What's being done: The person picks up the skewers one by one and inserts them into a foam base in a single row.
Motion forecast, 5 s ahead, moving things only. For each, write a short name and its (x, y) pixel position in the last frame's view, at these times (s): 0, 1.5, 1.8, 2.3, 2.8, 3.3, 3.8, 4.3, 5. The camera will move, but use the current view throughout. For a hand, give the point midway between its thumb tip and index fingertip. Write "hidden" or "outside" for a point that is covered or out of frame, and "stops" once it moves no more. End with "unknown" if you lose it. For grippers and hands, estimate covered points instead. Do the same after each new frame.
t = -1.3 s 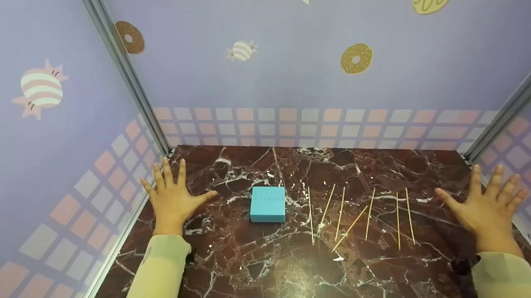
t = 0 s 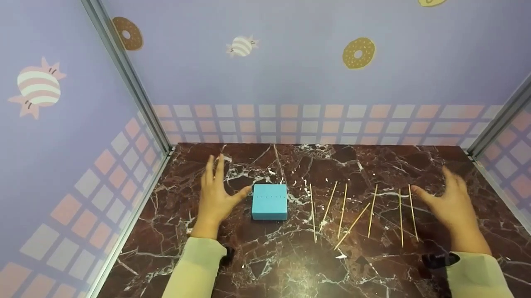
thin wooden skewer: (412, 213) (414, 213) (414, 213) (412, 209) (414, 189) (413, 185) (391, 161) (356, 156) (311, 156)
left hand: (234, 167) (259, 193) stops
right hand: (427, 172) (411, 211) (412, 210) (412, 208) (407, 192) (405, 186) (382, 170) (348, 163) (305, 163)

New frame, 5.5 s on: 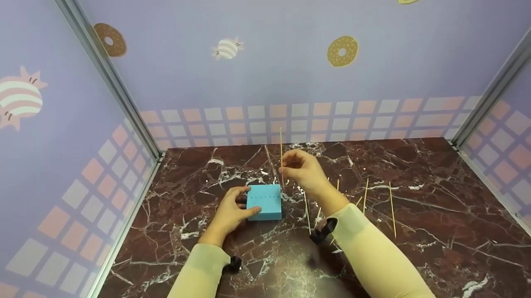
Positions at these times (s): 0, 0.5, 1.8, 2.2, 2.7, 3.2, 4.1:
thin wooden skewer: (282, 158) (268, 159) (248, 172) stops
right hand: (278, 163) (264, 165) (245, 178) (246, 181) (246, 183) (245, 184) (263, 178)

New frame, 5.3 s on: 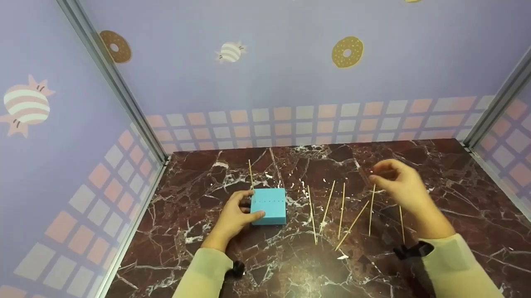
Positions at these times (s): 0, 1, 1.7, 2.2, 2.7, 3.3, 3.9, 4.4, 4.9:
thin wooden skewer: (402, 216) (401, 214) (399, 211) (402, 204) (398, 196) (392, 182) (371, 176) (348, 168) (326, 162)
right hand: (369, 170) (393, 200) (392, 203) (391, 193) (389, 182) (386, 170) (366, 169) (344, 159) (322, 154)

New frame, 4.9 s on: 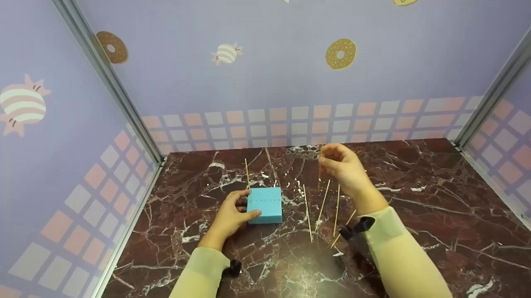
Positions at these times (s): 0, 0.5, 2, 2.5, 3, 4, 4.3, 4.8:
thin wooden skewer: (320, 161) (298, 161) (259, 171) (255, 171) (254, 172) (253, 177) stops
right hand: (317, 153) (294, 153) (254, 168) (250, 170) (249, 171) (250, 176) stops

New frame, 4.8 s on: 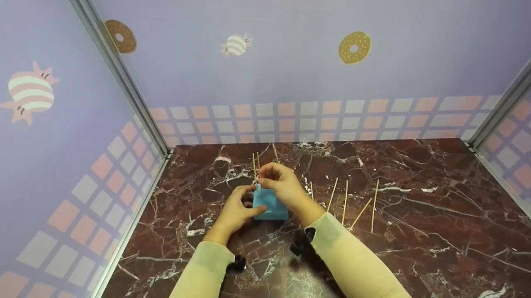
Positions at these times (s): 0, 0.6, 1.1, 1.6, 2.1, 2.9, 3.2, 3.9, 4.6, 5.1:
right hand: (256, 175) (256, 177) (256, 176) (256, 177) (283, 173) (347, 168) (356, 167) (371, 185) (372, 194) (375, 194)

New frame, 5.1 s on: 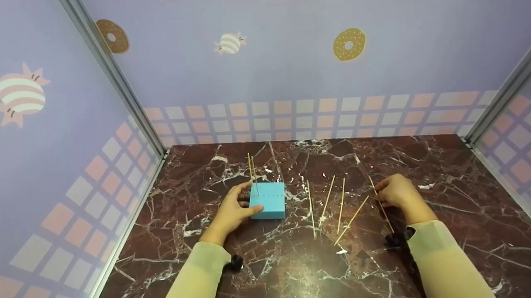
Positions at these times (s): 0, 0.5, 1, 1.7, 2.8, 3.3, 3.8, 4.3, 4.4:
thin wooden skewer: (381, 204) (382, 204) (385, 203) (382, 188) (361, 173) (338, 162) (314, 157) (296, 154) (291, 154)
right hand: (372, 191) (374, 196) (379, 195) (373, 176) (355, 164) (332, 154) (309, 149) (291, 146) (286, 146)

